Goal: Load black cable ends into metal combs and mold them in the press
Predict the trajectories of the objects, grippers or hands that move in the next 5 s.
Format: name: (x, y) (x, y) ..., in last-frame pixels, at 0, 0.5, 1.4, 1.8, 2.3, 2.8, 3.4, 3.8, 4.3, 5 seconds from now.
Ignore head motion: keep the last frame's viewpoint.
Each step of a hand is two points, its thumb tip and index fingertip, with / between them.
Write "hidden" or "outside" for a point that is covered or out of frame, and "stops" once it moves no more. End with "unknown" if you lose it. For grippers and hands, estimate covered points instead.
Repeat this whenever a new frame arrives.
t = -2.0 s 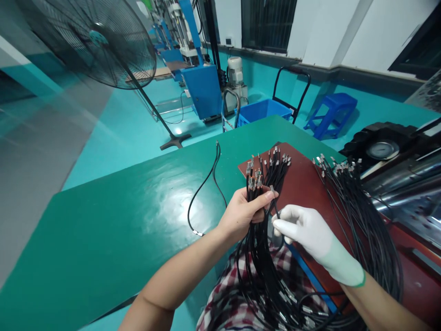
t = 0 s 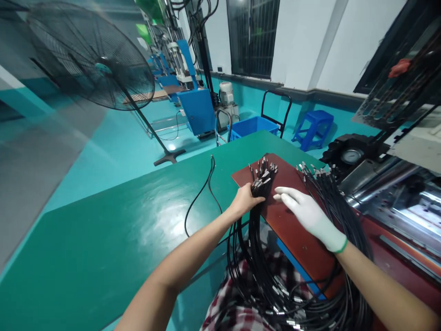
left hand: (266, 197)/(255, 191) (267, 207)/(258, 200) (273, 211)/(264, 209) (263, 198)/(261, 207) (272, 205)/(263, 207) (261, 194)/(259, 198) (261, 197)/(255, 201) (262, 200)/(255, 209) (272, 208)/(266, 208) (270, 210)/(264, 210)
right hand: (282, 193)/(276, 189) (277, 191)/(277, 181) (261, 218)/(264, 225) (263, 214)/(262, 218) (260, 218)/(261, 222) (270, 215)/(268, 223) (259, 242)/(260, 251) (271, 227)/(269, 224) (266, 230)/(264, 229) (257, 228)/(258, 237)

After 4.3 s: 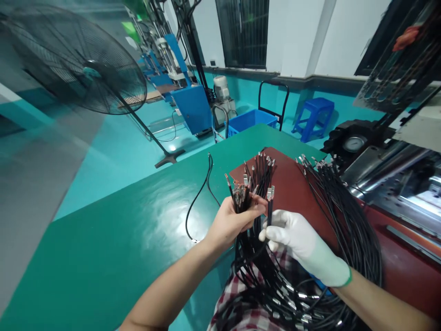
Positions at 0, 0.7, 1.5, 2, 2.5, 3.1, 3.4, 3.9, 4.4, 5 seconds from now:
left hand: (268, 207)/(263, 206) (267, 209)/(262, 209) (248, 190)/(236, 210) (252, 193)/(252, 190) (259, 199)/(256, 206) (255, 200)/(261, 202) (257, 201)/(252, 206) (258, 202)/(254, 207) (253, 197)/(259, 199) (252, 201)/(255, 203)
right hand: (263, 231)/(263, 229) (255, 228)/(257, 237) (254, 184)/(264, 186) (263, 204)/(264, 214) (256, 247)/(262, 251) (259, 245)/(264, 254) (259, 245)/(263, 255) (260, 249)/(264, 255) (261, 252)/(264, 262) (263, 259)/(266, 272)

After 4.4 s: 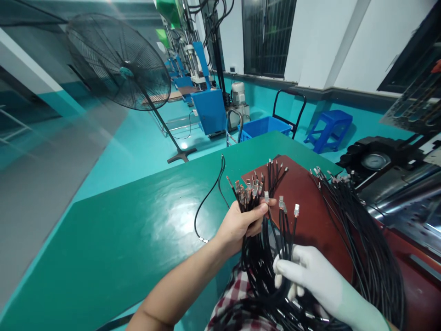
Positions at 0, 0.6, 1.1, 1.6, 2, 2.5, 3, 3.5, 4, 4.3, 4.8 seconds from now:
bundle of black cables with metal terminals: (256, 259) (257, 261) (259, 263) (259, 263) (259, 263) (262, 267) (261, 266) (260, 268) (262, 272) stops
left hand: (271, 204)/(274, 207) (270, 209)/(271, 211) (276, 209)/(279, 214) (274, 212)/(278, 216) (277, 216)/(280, 217) (286, 225)/(287, 224) (277, 210)/(271, 220) (283, 219)/(277, 220) (295, 230)/(289, 230) (293, 228)/(289, 230) (293, 231)/(286, 235)
right hand: (273, 261)/(274, 273) (274, 268)/(276, 283) (270, 271)/(274, 282) (269, 272)/(270, 284) (270, 274)/(271, 285) (270, 263)/(272, 276) (272, 252)/(280, 269) (271, 259)/(278, 280) (277, 256)/(286, 281) (284, 257)/(281, 269) (296, 218)/(292, 215)

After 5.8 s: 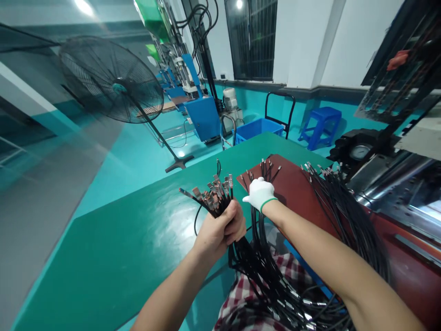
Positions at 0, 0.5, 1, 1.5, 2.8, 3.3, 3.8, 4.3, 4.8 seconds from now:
bundle of black cables with metal terminals: (251, 261) (240, 253) (249, 252) (252, 252) (252, 254) (250, 252) (252, 258) (252, 260) (250, 253)
left hand: (238, 200)/(233, 224) (236, 196)/(236, 202) (257, 196)/(258, 203) (269, 205)/(259, 207) (267, 206)/(260, 207) (265, 209)/(265, 211) (252, 199)/(247, 214) (250, 201)/(247, 211) (253, 199)/(249, 203)
right hand: (244, 197)/(254, 188) (261, 195)/(263, 200) (264, 222)/(263, 233) (260, 224)/(263, 239) (259, 224)/(268, 247) (255, 218)/(261, 241) (254, 186)/(268, 181) (257, 184)/(261, 180) (279, 205)/(278, 219)

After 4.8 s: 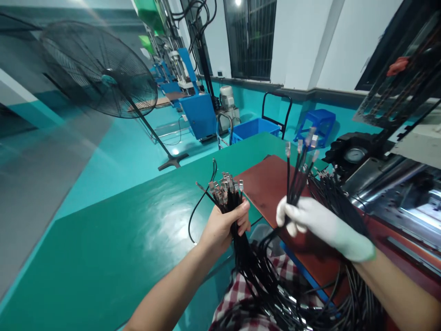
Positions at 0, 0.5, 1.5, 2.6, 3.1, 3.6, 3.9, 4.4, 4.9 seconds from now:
bundle of black cables with metal terminals: (248, 259) (253, 257) (252, 259) (252, 259) (252, 263) (251, 261) (256, 264) (257, 264) (259, 270)
left hand: (253, 203)/(248, 207) (266, 207)/(262, 212) (268, 211)/(263, 215) (262, 209)/(259, 224) (268, 212)/(261, 216) (263, 208)/(264, 217) (280, 222)/(270, 218) (276, 219)/(266, 221) (281, 224)/(274, 228)
right hand: (278, 209)/(277, 223) (274, 249)/(269, 267) (278, 255)/(273, 274) (276, 249)/(276, 267) (274, 294)/(269, 293) (278, 271)/(270, 269) (269, 268)/(268, 286) (268, 270)/(272, 296) (270, 262)/(278, 293)

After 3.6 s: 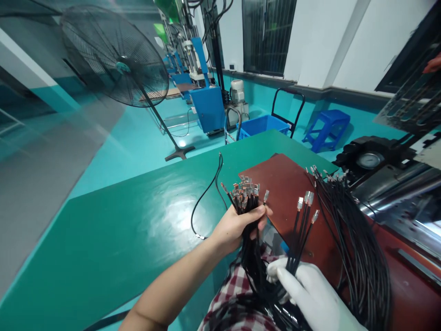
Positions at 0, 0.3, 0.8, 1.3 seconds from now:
bundle of black cables with metal terminals: (252, 259) (257, 263) (259, 262) (260, 269)
left hand: (269, 207)/(269, 216) (287, 223)/(275, 217) (282, 219)/(271, 221) (288, 225)/(279, 228)
right hand: (279, 272)/(270, 269) (270, 268)/(267, 286) (269, 270)/(270, 296) (272, 262)/(277, 294)

